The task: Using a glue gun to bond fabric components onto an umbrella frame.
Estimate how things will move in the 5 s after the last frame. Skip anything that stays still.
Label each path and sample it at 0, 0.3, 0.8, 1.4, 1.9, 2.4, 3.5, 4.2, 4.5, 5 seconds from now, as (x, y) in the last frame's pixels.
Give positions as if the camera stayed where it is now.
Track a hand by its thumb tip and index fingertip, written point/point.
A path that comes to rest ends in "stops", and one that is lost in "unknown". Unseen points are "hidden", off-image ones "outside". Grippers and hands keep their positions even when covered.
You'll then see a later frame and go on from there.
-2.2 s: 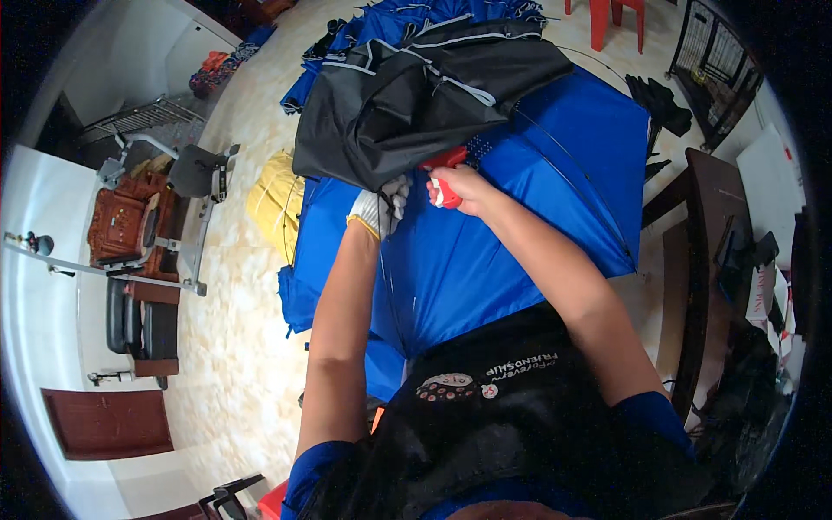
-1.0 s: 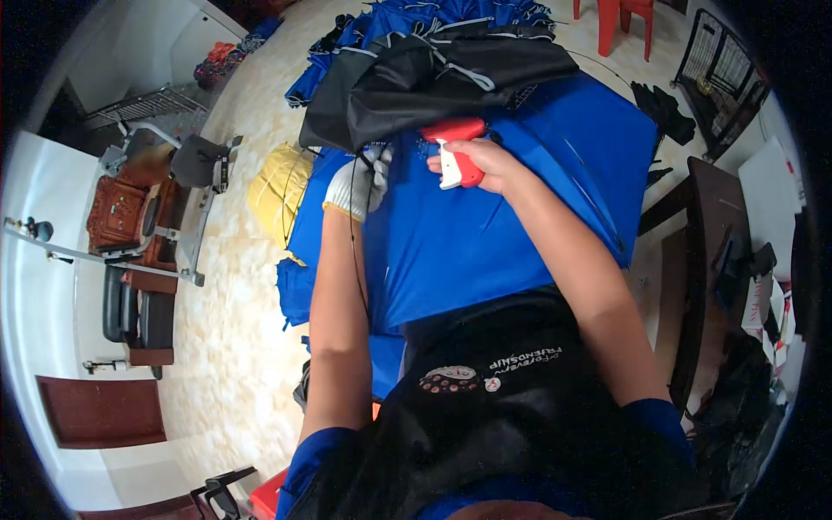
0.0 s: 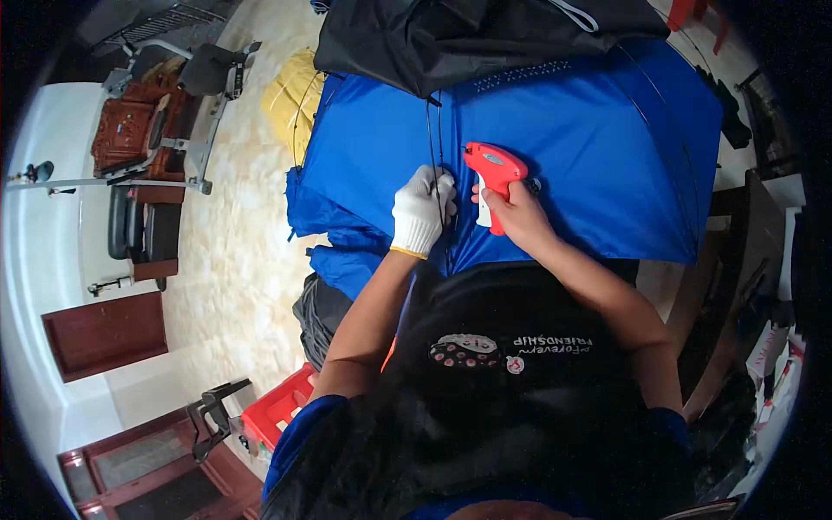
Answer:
red and white tagging gun: (497, 177) (496, 178) (499, 175) (502, 175) (778, 244) (767, 224) stops
black and blue double-canopy umbrella: (507, 110) (508, 109) (506, 110) (549, 106) (563, 81) (514, 80) (455, 13) (472, 3) (476, 6) (459, 8)
left hand: (448, 177)/(449, 182) (449, 176)/(449, 181) (455, 180)/(456, 186) (455, 182)/(454, 182) (421, 166)/(418, 150) (432, 188)/(425, 162) (458, 180)/(446, 131) (529, 172)/(554, 149) (503, 126)/(501, 101) (492, 116)/(482, 83)
right hand: (486, 190)/(481, 175) (484, 190)/(479, 179) (486, 188)/(480, 181) (504, 191)/(491, 189) (758, 240)/(764, 243) (759, 210)/(774, 219) (419, 95)/(420, 73) (549, 141)/(522, 141) (543, 144)/(521, 121) (526, 139)/(502, 107)

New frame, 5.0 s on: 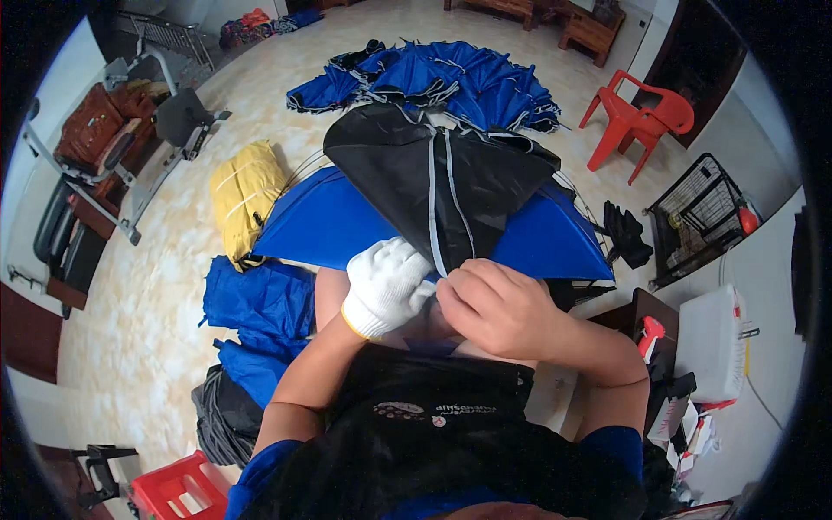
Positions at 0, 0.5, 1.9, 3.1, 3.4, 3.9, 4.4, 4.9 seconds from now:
black and blue double-canopy umbrella: (435, 198) (428, 207) (417, 209) (415, 197) (417, 194) (423, 207) (419, 221) (454, 209)
left hand: (433, 282)/(432, 256) (414, 303)/(418, 266) (427, 305)/(442, 277) (422, 274)/(424, 250) (419, 278)/(424, 248) (409, 291)/(413, 258) (277, 299)/(271, 286) (418, 336)/(439, 308)
right hand: (460, 311)/(451, 291) (467, 299)/(473, 287) (432, 309)/(415, 312) (436, 300)/(423, 283) (432, 304)/(425, 281) (484, 294)/(478, 271) (533, 309)/(516, 300) (394, 277)/(364, 268)

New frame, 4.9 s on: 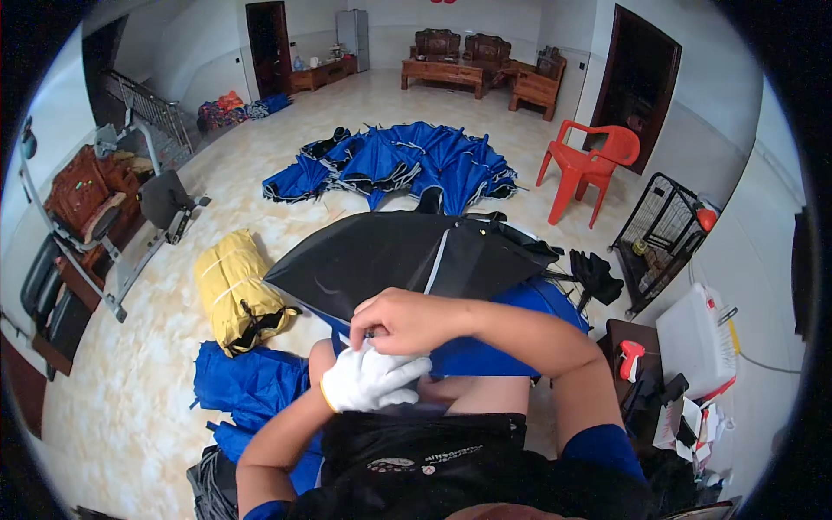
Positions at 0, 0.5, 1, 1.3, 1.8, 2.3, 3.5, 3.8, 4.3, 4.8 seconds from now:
black and blue double-canopy umbrella: (422, 279) (378, 282) (364, 272) (365, 272) (370, 274) (402, 289) (411, 294) (406, 295) (401, 297) (394, 337)
left hand: (407, 394)/(422, 366) (409, 378)/(425, 362) (402, 330)/(392, 318) (401, 329)/(392, 314) (401, 332)/(393, 316) (421, 380)/(406, 333) (406, 376)/(381, 340) (401, 372)/(382, 342) (391, 370)/(380, 344) (387, 438)/(385, 414)
right hand: (379, 342)/(353, 338) (413, 365)/(407, 371) (419, 343)/(394, 333) (418, 343)/(390, 330) (417, 348)/(394, 336) (706, 379)/(674, 387) (549, 515)/(572, 488) (451, 444)/(465, 436) (423, 380)/(400, 372) (435, 268)/(422, 266)

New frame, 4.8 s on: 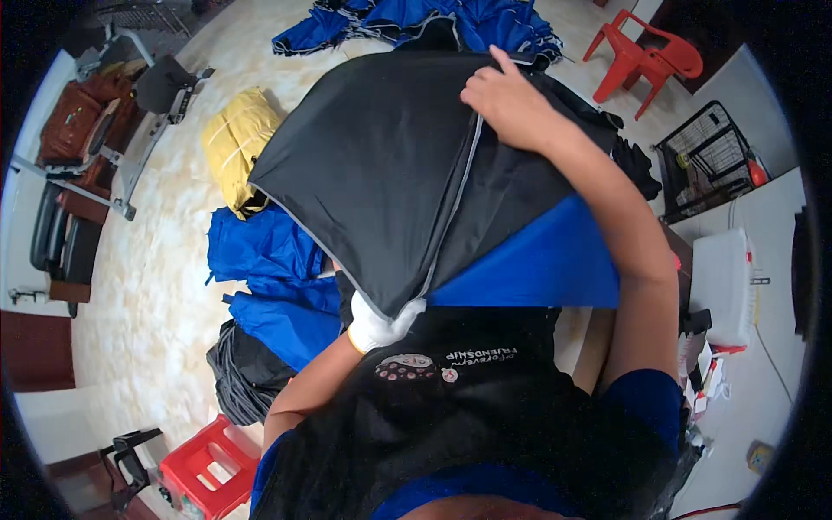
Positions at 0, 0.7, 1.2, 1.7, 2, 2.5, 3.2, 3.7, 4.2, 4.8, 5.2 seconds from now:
black and blue double-canopy umbrella: (435, 182) (466, 135) (441, 139) (364, 145) (336, 167) (359, 154) (354, 182) (348, 181) (320, 206) (365, 164) (363, 157)
left hand: (418, 304)/(418, 276) (316, 195)/(281, 183) (443, 250)/(459, 233) (450, 210)/(443, 185) (456, 197)/(449, 152) (433, 232)/(419, 192) (373, 272)/(349, 242) (329, 284)/(315, 261) (408, 323)/(401, 285) (471, 271)/(479, 236) (455, 225)/(452, 197)
right hand: (489, 108)/(473, 103) (508, 163)/(507, 154) (475, 243)/(465, 242) (473, 224)/(454, 217) (479, 224)/(455, 216) (504, 183)/(499, 168) (498, 107)/(467, 78) (586, 111)/(558, 89) (425, 220)/(384, 208) (473, 243)/(464, 244) (452, 193)/(438, 200)

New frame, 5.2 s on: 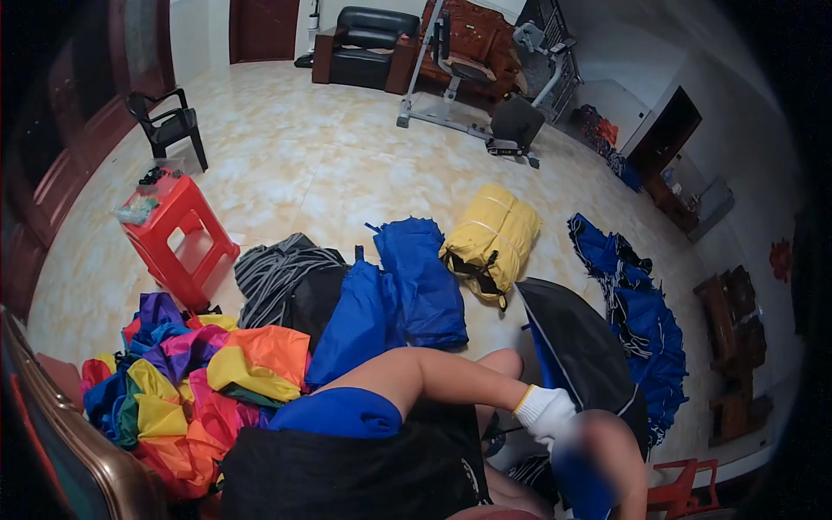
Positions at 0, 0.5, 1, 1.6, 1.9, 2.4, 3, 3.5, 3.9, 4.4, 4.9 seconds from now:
black and blue double-canopy umbrella: (582, 380) (581, 370) (583, 368) (580, 366) (578, 380) (578, 386) (595, 385) (593, 372) (588, 377) (573, 381) (563, 395)
left hand: (553, 454)/(568, 443) (569, 425)/(569, 417) (571, 430)/(566, 421) (575, 415)/(570, 415) (546, 412)/(554, 399) (515, 366)/(520, 350) (540, 473)/(566, 467) (577, 430)/(569, 422) (574, 413)/(569, 406) (516, 369)/(525, 350) (458, 330)/(460, 317)
right hand: (585, 444)/(578, 438) (601, 424)/(598, 409) (590, 426)/(587, 420) (588, 429)/(589, 420) (606, 459)/(612, 455) (611, 511)/(616, 500) (596, 434)/(595, 428) (579, 449)/(585, 427) (591, 454)/(597, 449) (637, 489)/(637, 482) (582, 490)/(579, 470)

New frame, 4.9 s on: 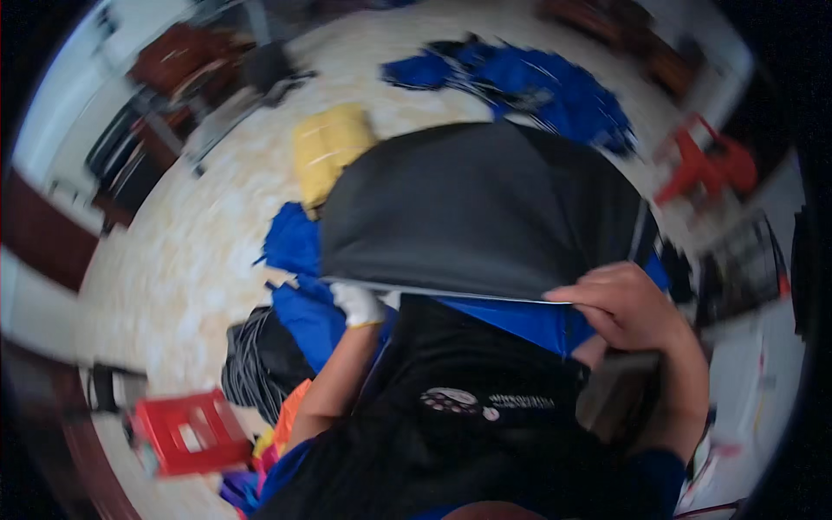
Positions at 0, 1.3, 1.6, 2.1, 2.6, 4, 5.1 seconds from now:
black and blue double-canopy umbrella: (487, 227) (572, 214) (566, 202) (553, 197) (535, 188) (600, 236) (575, 227)
left hand: (363, 267)/(354, 256) (524, 276)/(539, 254) (522, 267)/(526, 249) (524, 243)/(521, 239) (527, 242)/(529, 231) (414, 225)/(390, 201) (488, 264)/(492, 250)
right hand: (592, 303)/(565, 291) (542, 276)/(527, 281) (541, 269)/(529, 272) (540, 259)/(540, 248) (546, 271)/(543, 253) (561, 288)/(565, 282) (540, 309)/(540, 298)

